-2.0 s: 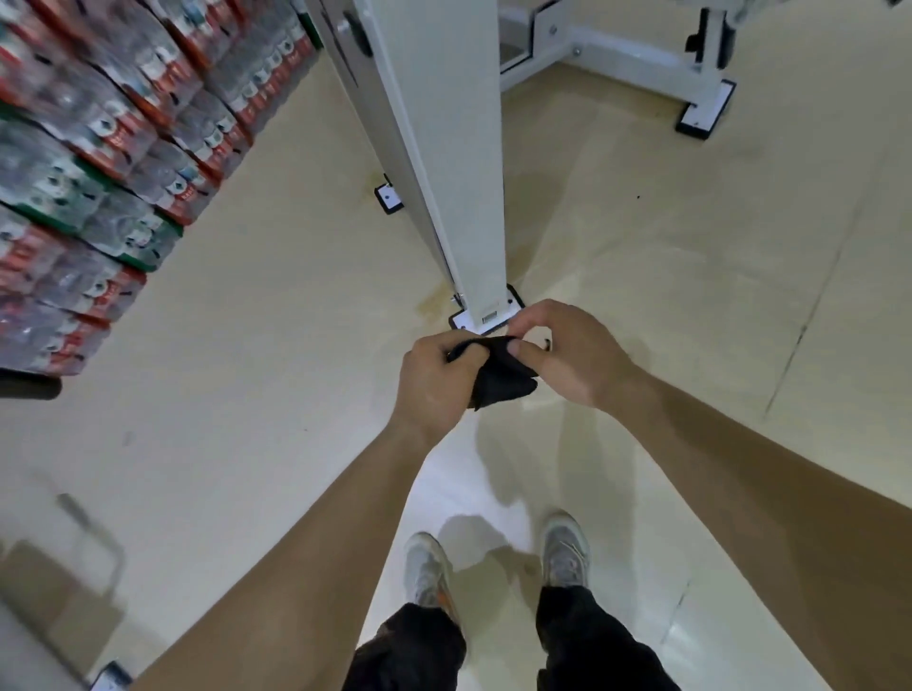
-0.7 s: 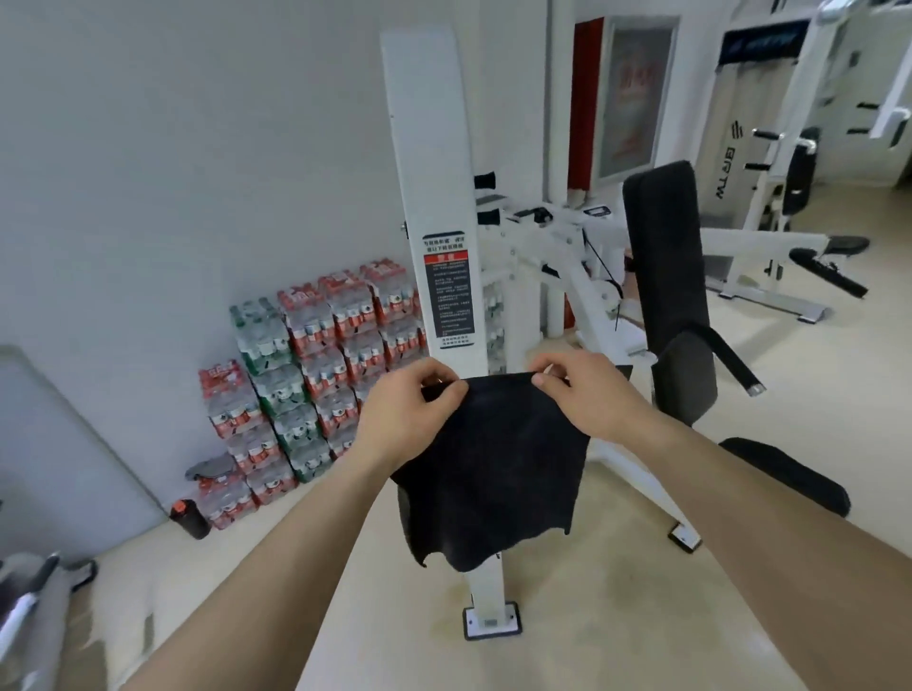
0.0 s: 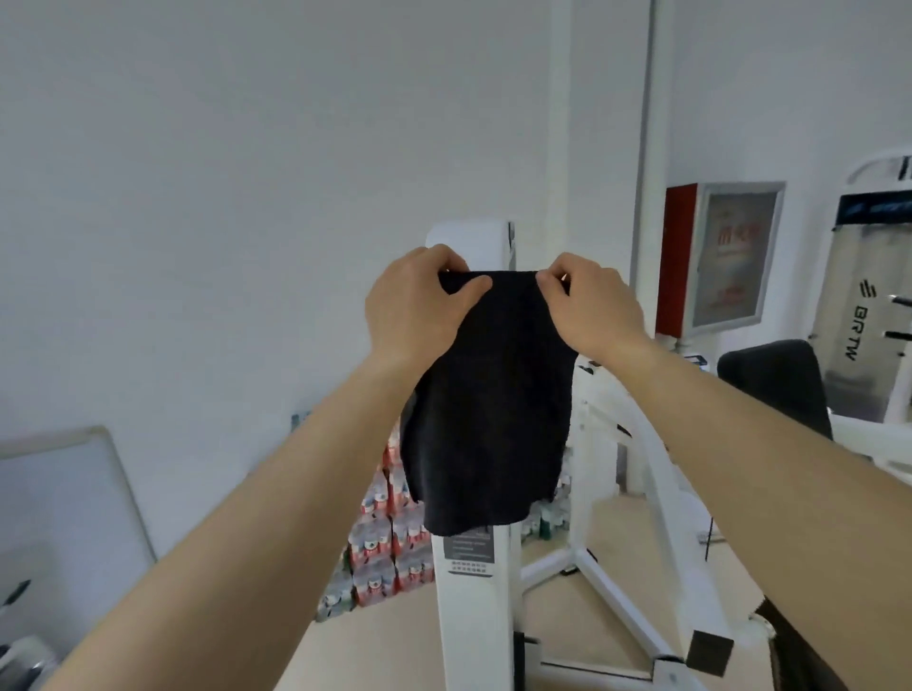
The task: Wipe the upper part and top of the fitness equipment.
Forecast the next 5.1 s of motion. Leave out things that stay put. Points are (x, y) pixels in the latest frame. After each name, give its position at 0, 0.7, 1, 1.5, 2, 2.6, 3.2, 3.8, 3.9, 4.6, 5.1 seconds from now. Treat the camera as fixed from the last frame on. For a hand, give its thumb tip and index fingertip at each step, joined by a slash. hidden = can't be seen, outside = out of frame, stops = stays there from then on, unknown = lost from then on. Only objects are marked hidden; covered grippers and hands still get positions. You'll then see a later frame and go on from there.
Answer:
black cleaning cloth: (487, 399) (486, 366) (470, 344) (481, 385) (489, 433) (492, 448) (497, 575) (498, 686) outside (492, 689) outside
left hand: (485, 272)/(467, 274) (483, 240)/(488, 235) (486, 231)/(485, 209) (490, 282)/(480, 244) (493, 343)/(481, 296) (493, 375)/(481, 326) (491, 529)/(472, 487) (491, 643)/(474, 607) (490, 654)/(474, 621) (488, 644)/(472, 609) outside/(476, 669)
right hand: (545, 267)/(547, 289) (524, 272)/(514, 256) (504, 250)/(506, 230) (503, 303)/(506, 271) (508, 365)/(509, 330) (500, 394)/(504, 352) (504, 526)/(503, 478) (505, 641)/(508, 598) (504, 649)/(508, 607) (505, 642)/(510, 595) outside/(509, 647)

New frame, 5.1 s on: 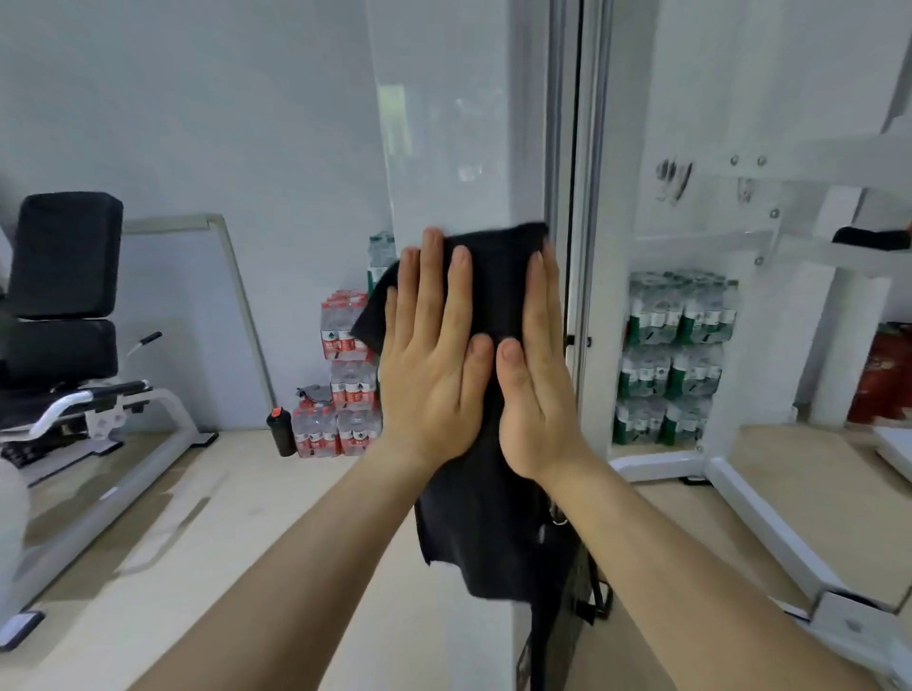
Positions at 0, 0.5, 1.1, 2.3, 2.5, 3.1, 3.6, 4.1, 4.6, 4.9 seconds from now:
black cleaning cloth: (484, 413) (492, 507) (470, 485) (481, 636) (481, 641) outside outside outside outside outside
left hand: (477, 319)/(447, 242) (483, 439)/(461, 375) (465, 464)/(447, 403) (467, 613)/(427, 559) (471, 610)/(430, 558) outside/(438, 673) outside outside outside outside
right hand: (510, 318)/(533, 259) (508, 444)/(538, 376) (492, 395)/(546, 346) (496, 599)/(538, 557) (492, 603)/(539, 561) (498, 655)/(542, 619) (501, 674)/(536, 644) outside outside outside

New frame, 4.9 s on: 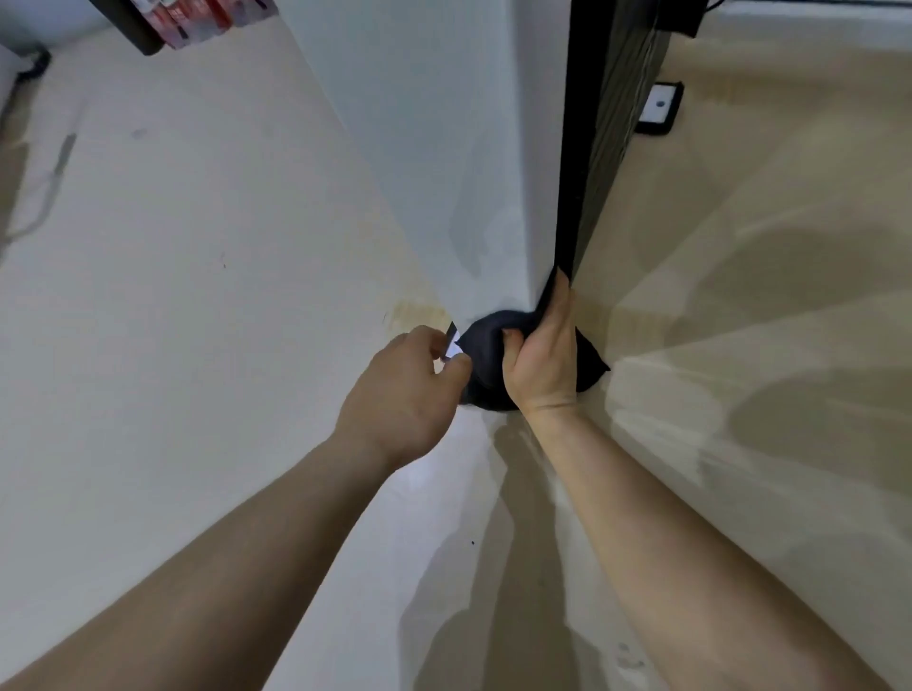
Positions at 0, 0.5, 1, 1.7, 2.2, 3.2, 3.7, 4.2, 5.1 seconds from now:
black cleaning cloth: (506, 356) (531, 374) (531, 353) hidden hidden hidden hidden hidden hidden
left hand: (460, 347)/(449, 338) (503, 395)/(488, 386) (514, 389)/(484, 411) unknown
right hand: (511, 320)/(548, 269) (515, 351)/(558, 321) (500, 306)/(566, 276) unknown

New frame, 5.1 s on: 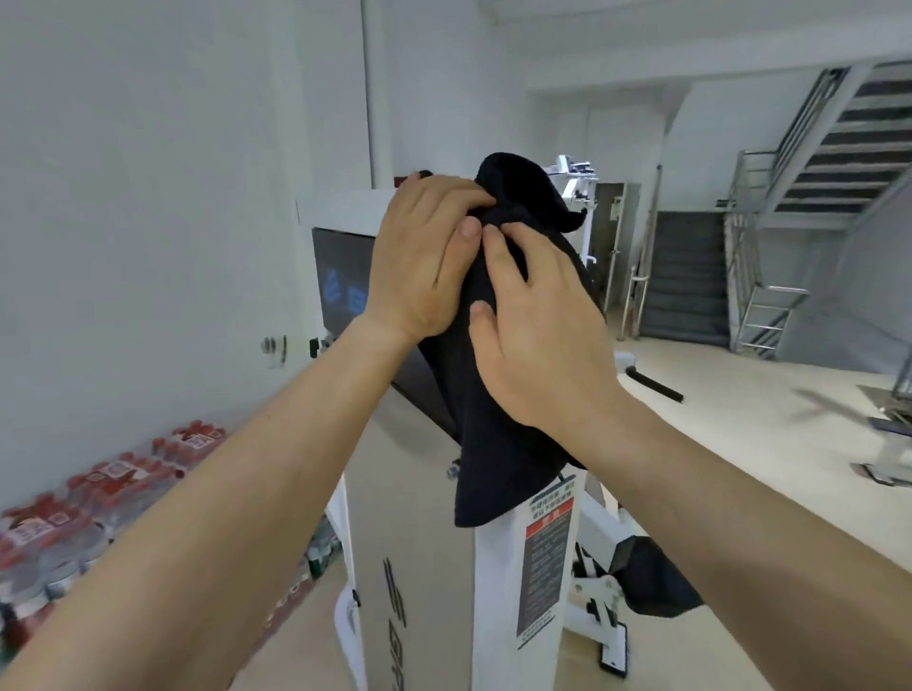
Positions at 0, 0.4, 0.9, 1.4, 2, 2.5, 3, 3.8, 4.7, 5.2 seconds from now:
black cleaning cloth: (492, 349) (464, 323) (448, 301) (398, 276) (413, 286) (345, 256) (341, 253) (404, 278) (335, 251) (396, 269)
left hand: (460, 206)/(482, 199) (448, 191)/(475, 193) (426, 184)/(455, 173) (370, 182)/(396, 195) (387, 182)/(411, 189) (321, 186)/(341, 195) (317, 183)/(334, 195) (379, 176)/(402, 196) (313, 185)/(330, 196) (369, 180)/(388, 196)
right hand: (484, 296)/(505, 224) (464, 263)/(493, 212) (447, 246)/(478, 202) (380, 178)/(419, 197) (398, 192)/(439, 188) (323, 189)/(352, 197) (323, 192)/(350, 200) (392, 180)/(432, 198) (316, 194)/(337, 206) (372, 188)/(405, 203)

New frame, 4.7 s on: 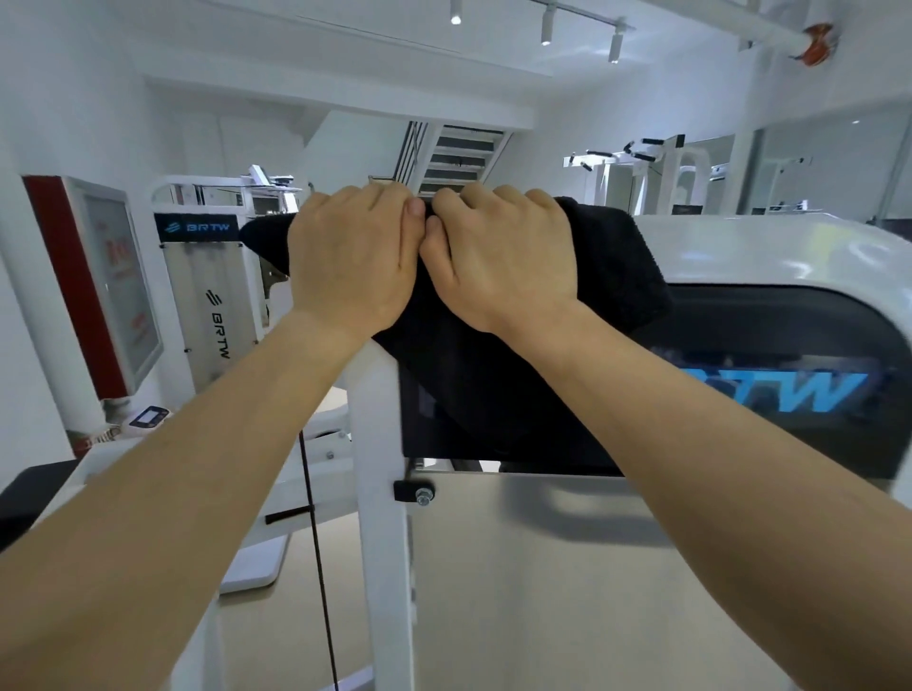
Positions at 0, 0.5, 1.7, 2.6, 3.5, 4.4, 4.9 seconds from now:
black cleaning cloth: (470, 313) (735, 320) (883, 372) (829, 348) (773, 320) (752, 306) (598, 296)
left hand: (404, 195)/(392, 215) (684, 197)/(638, 220) outside/(865, 242) (880, 266)/(858, 222) (802, 241)/(806, 247) (792, 236)/(818, 239) (624, 209)/(663, 226)
right hand: (438, 213)/(461, 234) (733, 211)/(730, 231) outside/(865, 243) (859, 270)/(834, 234) (781, 238)/(795, 210) (757, 224)/(770, 211) (577, 214)/(570, 215)

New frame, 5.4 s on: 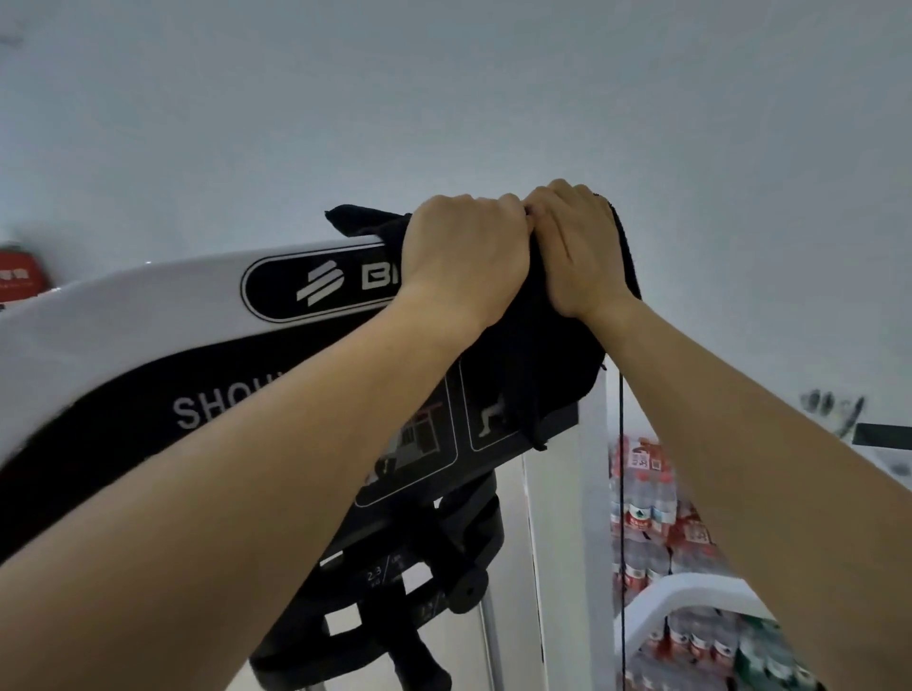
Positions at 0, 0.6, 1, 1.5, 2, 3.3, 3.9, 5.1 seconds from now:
black cleaning cloth: (527, 311) (251, 388) (266, 376) (492, 312) (542, 305) outside outside outside
left hand: (507, 213)/(488, 231) (179, 266)/(152, 297) (194, 259)/(168, 276) (493, 212)/(450, 233) (539, 213)/(503, 224) outside outside outside
right hand: (545, 206)/(527, 231) (253, 251)/(276, 254) (278, 248)/(290, 246) (514, 210)/(497, 228) (570, 197)/(550, 227) outside outside outside

